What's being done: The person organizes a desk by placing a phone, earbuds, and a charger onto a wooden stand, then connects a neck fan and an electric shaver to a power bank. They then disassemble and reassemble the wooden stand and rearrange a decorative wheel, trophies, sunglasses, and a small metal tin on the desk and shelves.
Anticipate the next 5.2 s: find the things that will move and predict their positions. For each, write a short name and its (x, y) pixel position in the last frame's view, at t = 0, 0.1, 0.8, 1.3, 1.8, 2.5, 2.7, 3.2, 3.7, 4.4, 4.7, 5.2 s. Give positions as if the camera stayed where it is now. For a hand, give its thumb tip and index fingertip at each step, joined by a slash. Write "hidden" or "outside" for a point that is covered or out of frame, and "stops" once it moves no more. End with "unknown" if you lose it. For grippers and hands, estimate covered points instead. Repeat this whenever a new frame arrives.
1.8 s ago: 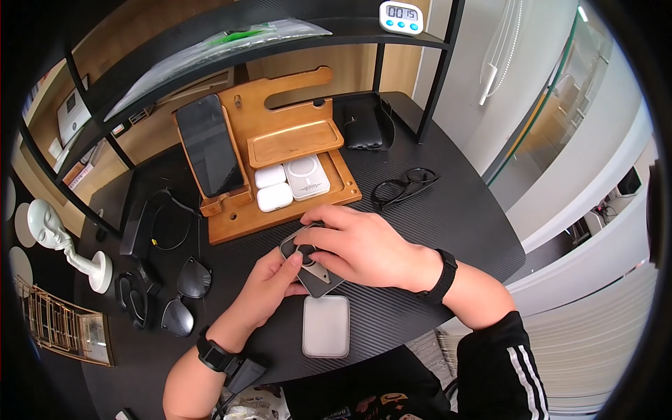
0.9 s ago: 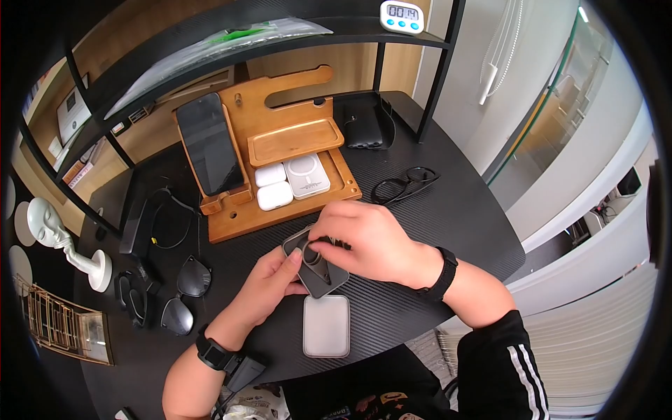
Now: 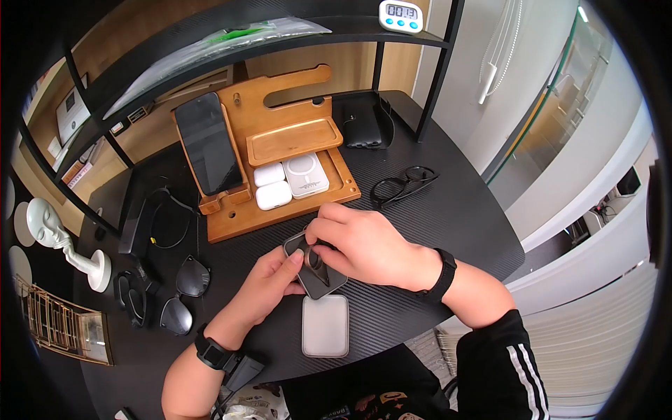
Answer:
small metal tin base with dark insert: (316, 267) (315, 266) (314, 263) (313, 262) (312, 262) (316, 265) (317, 266) (291, 246) (293, 246) (272, 221) (280, 255) (294, 249)
silver tin lid: (326, 325) (326, 325) (326, 325) (326, 325) (326, 325) (326, 325) (326, 325) (326, 325) (315, 326) (288, 251) (296, 239) (296, 246)
teardrop-shaped metal ring tool: (315, 260) (315, 260) (312, 246) (312, 259) (311, 258) (315, 263) (316, 264) (291, 244) (292, 244) hidden hidden hidden
left hand: (297, 250)/(314, 250) (298, 250)/(314, 250) (296, 249)/(313, 249) (292, 247)/(311, 246) (297, 249)/(313, 244) (304, 258)/(314, 249) (304, 258)/(314, 249) (273, 235)/(294, 231) (279, 237)/(292, 234) (270, 234)/(289, 230) (263, 230)/(291, 224) (275, 236)/(294, 226)
right hand: (324, 251)/(321, 241) (324, 250)/(324, 242) (326, 236)/(323, 227) (322, 248)/(314, 238) (318, 245)/(308, 226) (321, 245)/(326, 231) (322, 246)/(326, 233) (333, 298)/(329, 281) (349, 326)/(336, 317) (314, 254)/(320, 249) (318, 238)/(315, 220) (315, 245)/(305, 218)

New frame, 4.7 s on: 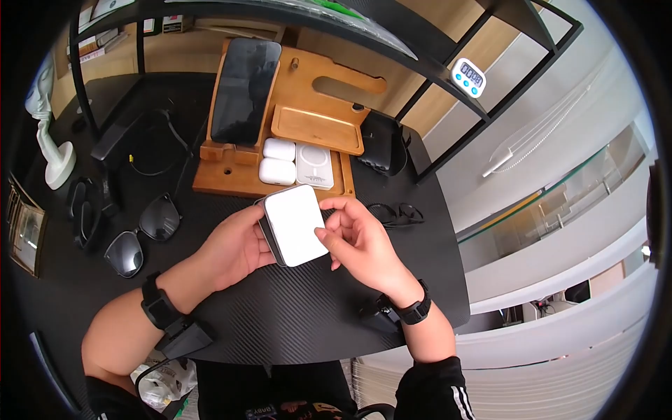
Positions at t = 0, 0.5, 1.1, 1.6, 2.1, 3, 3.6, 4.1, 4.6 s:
small metal tin base with dark insert: (269, 233) (289, 233) (292, 244) (294, 244) (305, 216) (320, 215) (312, 231) (309, 221) (406, 171)
silver tin lid: (296, 225) (292, 231) (293, 243) (293, 243) (305, 214) (320, 212) (311, 231) (309, 220) (410, 166)
left hand: (265, 202)/(290, 208) (280, 214)/(294, 211) (281, 216)/(298, 221) (278, 214)/(298, 217) (299, 252)/(303, 251) (290, 229)/(298, 245) (293, 240)/(299, 242) (286, 224)/(295, 236) (283, 222)/(296, 240)
right hand: (319, 234)/(320, 215) (312, 239)/(310, 209) (309, 241)/(312, 237) (306, 253)/(311, 247) (314, 232)/(316, 222) (338, 209)/(335, 203) (321, 226)/(319, 210) (318, 231)/(322, 195) (419, 172)/(423, 161)

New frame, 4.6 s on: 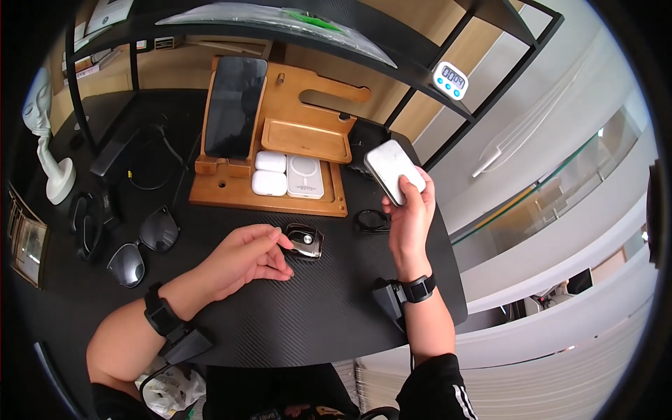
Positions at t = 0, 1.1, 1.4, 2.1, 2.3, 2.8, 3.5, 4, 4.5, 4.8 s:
small metal tin base with dark insert: (392, 175) (360, 189) stops
silver tin lid: (395, 171) (360, 187) stops
right hand: (404, 176)/(408, 165) (362, 203)/(369, 183) (361, 210)/(364, 187) (374, 200)/(382, 178) (369, 202)/(379, 181) (363, 203)/(377, 183) (371, 185)/(381, 178) (371, 169)/(377, 166) (468, 85)/(482, 81) (452, 83)/(462, 75)

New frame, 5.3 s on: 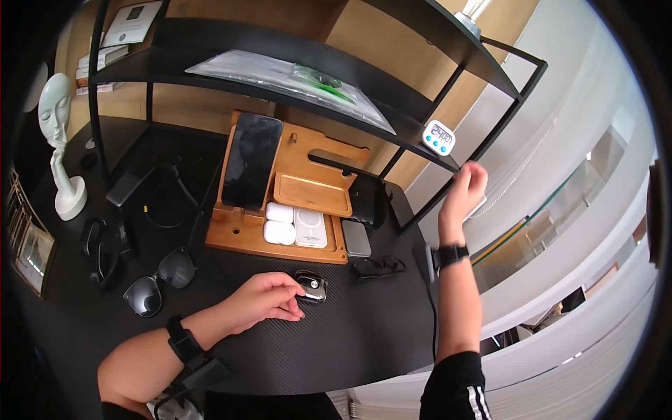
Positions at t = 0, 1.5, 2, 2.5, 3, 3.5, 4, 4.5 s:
black leather glasses case: (368, 201) (325, 275) (308, 276) (268, 287) (298, 261) (257, 275) (261, 277) (274, 273)
black round-frame eyeglasses: (379, 268) (379, 268) (379, 268) (379, 268) (379, 268) (379, 268) (377, 272) (403, 291)
left hand: (293, 290)/(302, 295) (289, 277)/(307, 279) (287, 290)/(301, 268) (302, 298)/(290, 252) (292, 285)/(304, 280) (280, 275)/(291, 270) (285, 277)/(293, 274) (289, 278)/(299, 277)
right hand: (462, 164)/(464, 163) (397, 297)/(396, 295) (374, 317)/(370, 317) (352, 315)/(348, 322) (377, 274)/(367, 274) (400, 276)/(401, 254) (386, 282)/(393, 272) (371, 345)/(411, 302)

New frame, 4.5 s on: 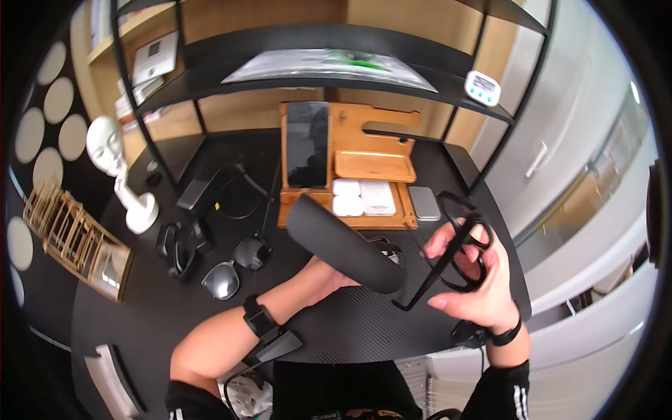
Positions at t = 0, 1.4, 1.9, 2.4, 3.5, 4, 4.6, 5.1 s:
black leather glasses case: (345, 245) (347, 247) (346, 244) (351, 222) (364, 228) (365, 227) (357, 229) (359, 227)
black round-frame eyeglasses: (462, 244) (437, 228) (376, 324) (408, 235) (461, 243) (446, 240) (425, 253) (399, 248)
right hand: (429, 300)/(468, 253) (458, 239)/(437, 234) (379, 349)/(351, 331) (394, 264)/(383, 241) (468, 239)/(419, 225) (457, 226)/(433, 231) (464, 239)/(393, 244) (391, 258)/(397, 235)

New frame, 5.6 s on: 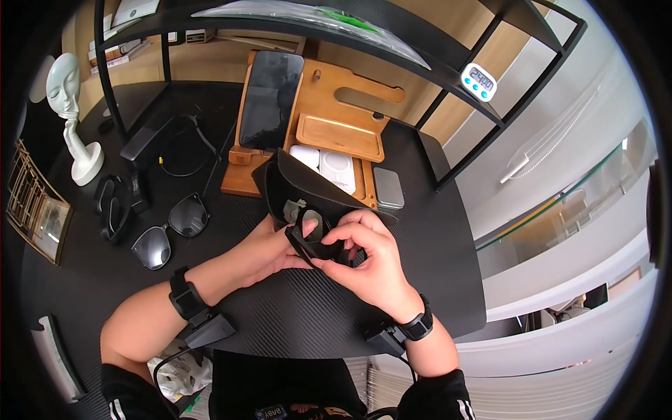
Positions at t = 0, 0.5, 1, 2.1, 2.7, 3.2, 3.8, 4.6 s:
black round-frame eyeglasses: (320, 240) (342, 235) (410, 244) (385, 243) (384, 253) (378, 236) (364, 262) (352, 228)
left hand: (310, 220)/(311, 215) (310, 221)/(313, 217) (313, 226)/(311, 218) (316, 234)/(319, 219) (316, 226)/(309, 217) (314, 224)/(308, 217) (310, 219)/(313, 221) (307, 216)/(315, 221)
right hand: (326, 263)/(330, 244) (331, 252)/(352, 248) (373, 245)/(402, 247) (349, 254)/(381, 213) (393, 267)/(381, 223) (385, 228)/(376, 221) (370, 241)/(353, 226) (380, 231)/(354, 200)

